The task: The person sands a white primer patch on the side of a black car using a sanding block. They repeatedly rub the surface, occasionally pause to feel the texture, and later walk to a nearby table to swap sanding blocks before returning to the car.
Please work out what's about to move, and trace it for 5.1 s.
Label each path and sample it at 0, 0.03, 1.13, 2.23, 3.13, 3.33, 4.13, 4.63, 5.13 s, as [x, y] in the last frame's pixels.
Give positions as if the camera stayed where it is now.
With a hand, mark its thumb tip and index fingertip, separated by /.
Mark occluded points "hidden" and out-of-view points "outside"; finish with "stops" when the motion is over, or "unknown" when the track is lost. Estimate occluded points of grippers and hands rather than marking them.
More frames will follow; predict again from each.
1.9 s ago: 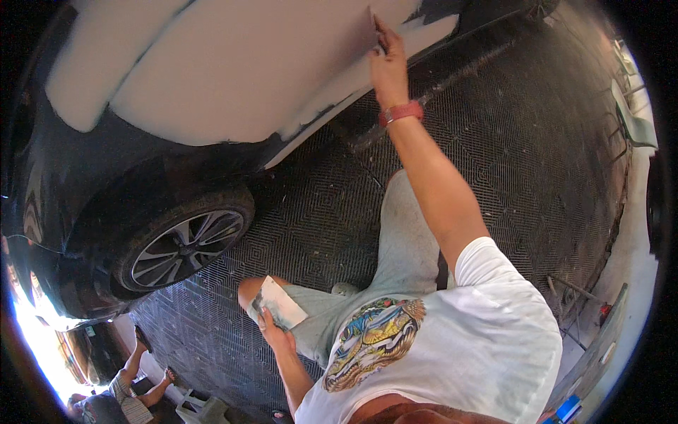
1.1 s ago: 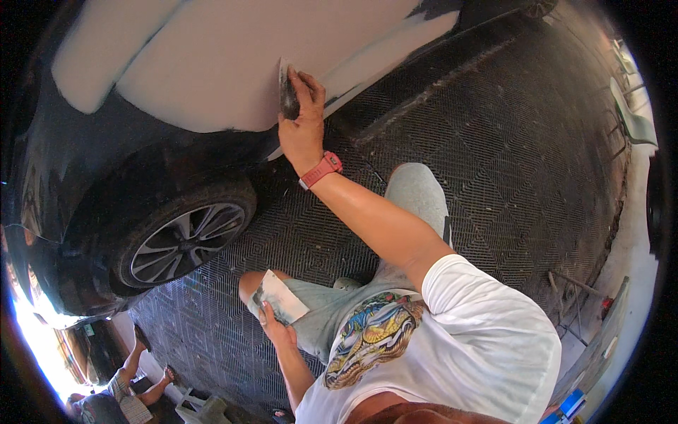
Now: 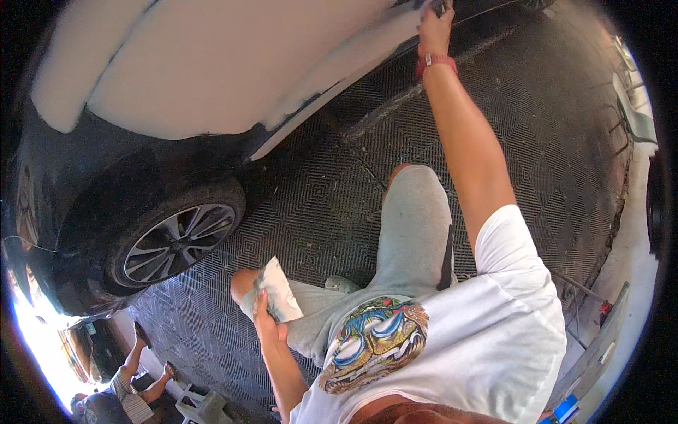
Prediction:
metal putty spreader: [275, 290] [273, 297] [296, 227] [303, 243] [255, 323] [257, 294] [325, 165] [382, 140] [306, 231]
metal putty spreader: [436, 6] [436, 5] [360, 213] [303, 213] [247, 294] [254, 258] [381, 177] [423, 115] [393, 96]
left hand: [261, 292]/[264, 282] [260, 295]/[263, 286] [281, 228]/[288, 218] [283, 247]/[288, 237] [233, 324]/[238, 313] [236, 292]/[242, 281] [307, 165]/[304, 159] [372, 128]/[362, 124] [290, 220]/[272, 216]
right hand: [431, 8]/outside [427, 7]/outside [362, 218]/[354, 202] [323, 204]/[319, 197] [340, 85]/[351, 77] [317, 122]/[327, 112] [384, 197]/[358, 189] [429, 139]/[412, 118] [398, 95]/[392, 88]

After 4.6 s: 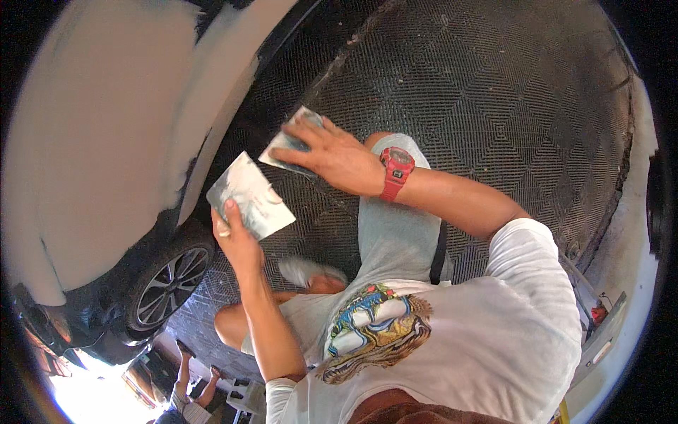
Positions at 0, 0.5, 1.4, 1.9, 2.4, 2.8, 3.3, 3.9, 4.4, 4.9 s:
metal putty spreader: [251, 197] [229, 281] [224, 276] [224, 275] [223, 275] [225, 278] [223, 276] [224, 277] [223, 271] [239, 173]
metal putty spreader: [295, 142] [286, 103] [266, 84] [250, 84] [256, 91] [249, 102] [254, 90] [268, 82] [257, 75] [274, 169]
left hand: [229, 198]/[229, 185] [206, 285]/[203, 275] [207, 280]/[207, 270] unknown
right hand: [314, 165]/[276, 158] [289, 102]/[285, 92] [267, 80]/[264, 78] [251, 82]/[255, 70] [251, 86]/[253, 79] [243, 96]/[245, 83] [248, 82]/[248, 78] [266, 77]/[264, 76] [250, 70]/[255, 61] [297, 189]/[265, 176]

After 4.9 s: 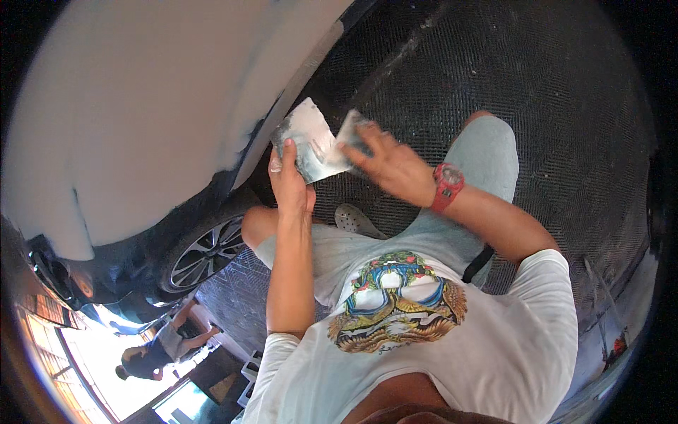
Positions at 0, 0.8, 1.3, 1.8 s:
metal putty spreader: [311, 141] [88, 275] hidden hidden
metal putty spreader: [353, 140] [361, 123] [368, 90] [352, 59]
left hand: [289, 140]/[293, 127] [81, 296]/[80, 283] [80, 261]/[81, 256] [100, 284]/[97, 272]
right hand: [374, 163]/[343, 145] [365, 129]/[360, 104] [367, 90]/[379, 77] [344, 72]/[351, 48]

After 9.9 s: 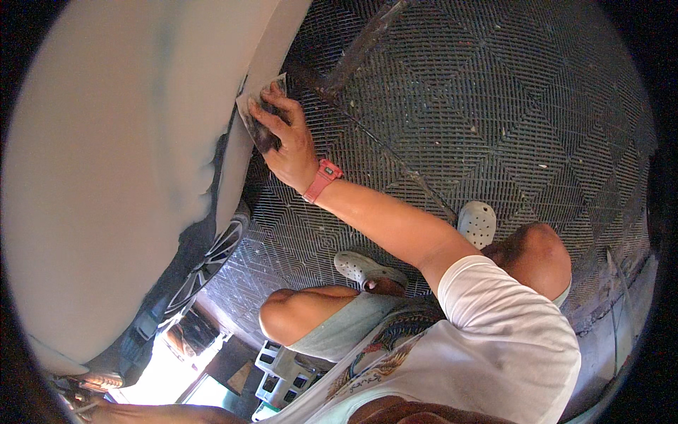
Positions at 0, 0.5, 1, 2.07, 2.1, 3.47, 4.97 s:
metal putty spreader: [262, 112] [288, 98] [313, 86] hidden hidden outside hidden
right hand: [260, 134]/[247, 108] outside [312, 104]/[308, 76] unknown

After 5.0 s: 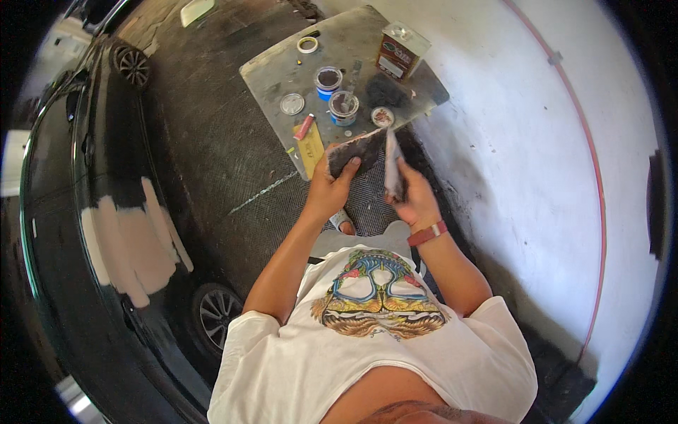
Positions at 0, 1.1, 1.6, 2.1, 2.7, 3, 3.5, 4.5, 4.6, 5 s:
metal putty spreader: [355, 153] [437, 154] [442, 159] [451, 169] [463, 175] [471, 170] [470, 146] [437, 184] [428, 194] [402, 261]
metal putty spreader: [393, 164] [471, 151] [451, 139] [469, 144] [494, 145] [496, 162] [493, 170] [522, 127] [522, 123] [417, 228]
left hand: [362, 165]/[357, 144] [446, 176]/[432, 153] [459, 168]/[453, 160] [464, 177]/[455, 172] [467, 171]/[448, 164] [475, 168]/[461, 159] [476, 167]/[470, 159] [446, 195]/[435, 187] [438, 202]/[427, 191] [416, 273]/[410, 255]
right hand: [407, 155]/[395, 157] [473, 150]/[455, 152] [463, 127]/[456, 112] [473, 146]/[466, 125] [500, 141]/[489, 124] [500, 158]/[488, 144] [505, 175]/[503, 158] [528, 127]/[521, 118] [528, 124]/[519, 113] [419, 223]/[414, 198]

